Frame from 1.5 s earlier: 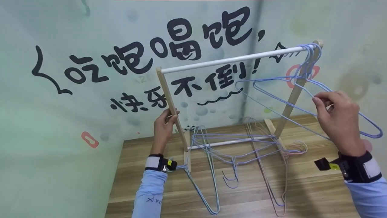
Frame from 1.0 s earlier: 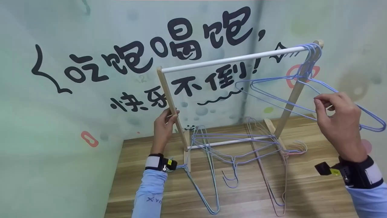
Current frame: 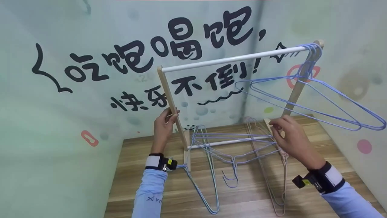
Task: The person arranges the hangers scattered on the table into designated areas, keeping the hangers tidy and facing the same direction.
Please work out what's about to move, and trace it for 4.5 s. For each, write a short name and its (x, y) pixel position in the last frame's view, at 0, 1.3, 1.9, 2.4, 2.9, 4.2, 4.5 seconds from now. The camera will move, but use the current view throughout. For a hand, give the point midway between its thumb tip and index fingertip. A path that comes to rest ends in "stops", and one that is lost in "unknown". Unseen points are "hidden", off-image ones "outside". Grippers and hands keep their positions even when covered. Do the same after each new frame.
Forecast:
right hand: (270, 122) (255, 146) (251, 151) (250, 154) (249, 156) (252, 155) (252, 152)

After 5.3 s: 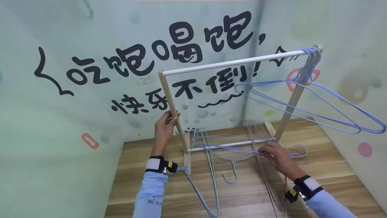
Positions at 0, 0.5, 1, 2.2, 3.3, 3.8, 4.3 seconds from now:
blue wire hanger: (238, 149) (243, 146) (253, 136) (272, 119) (300, 98) (302, 97) (298, 96)
right hand: (258, 149) (263, 142) (274, 130) (296, 113) (328, 94) (327, 90) (322, 89)

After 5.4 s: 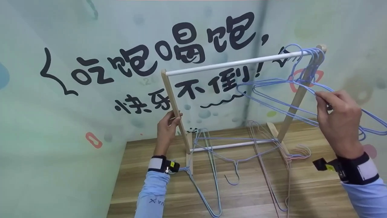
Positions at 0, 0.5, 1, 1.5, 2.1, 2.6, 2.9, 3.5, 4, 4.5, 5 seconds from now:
right hand: (316, 90) (311, 94) (311, 95) (312, 97) (290, 113) (272, 125) (268, 130) (262, 139) (255, 146) (252, 151) (249, 155)

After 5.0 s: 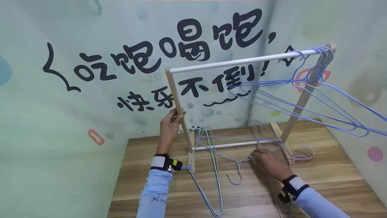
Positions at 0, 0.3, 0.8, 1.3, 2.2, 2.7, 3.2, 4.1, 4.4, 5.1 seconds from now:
blue wire hanger: (239, 149) (239, 149) (239, 150) (239, 151) (240, 150) (240, 149) (242, 148) (245, 145) (249, 144) (253, 134)
right hand: (252, 154) (250, 156) (250, 156) (250, 158) (252, 156) (252, 153) (253, 147) (255, 140) (258, 137) (265, 126)

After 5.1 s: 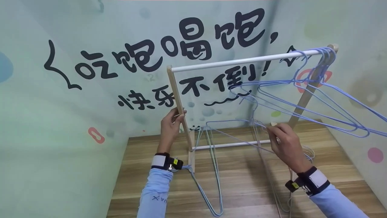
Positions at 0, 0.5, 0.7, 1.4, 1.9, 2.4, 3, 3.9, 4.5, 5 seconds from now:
blue wire hanger: (254, 134) (258, 127) (261, 122) (272, 108) (280, 100) (282, 97) (278, 101) stops
right hand: (266, 126) (272, 119) (276, 115) (288, 102) (296, 93) (298, 89) (292, 95) (295, 98) (294, 108) (288, 126)

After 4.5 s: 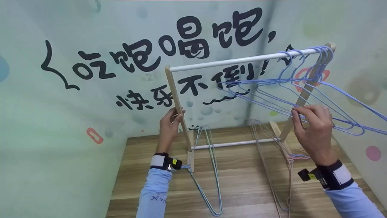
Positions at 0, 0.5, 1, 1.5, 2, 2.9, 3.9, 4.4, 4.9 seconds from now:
right hand: (292, 107) (287, 124) (288, 138) (290, 153) (287, 159) (288, 161) (290, 159) (286, 153) (281, 151)

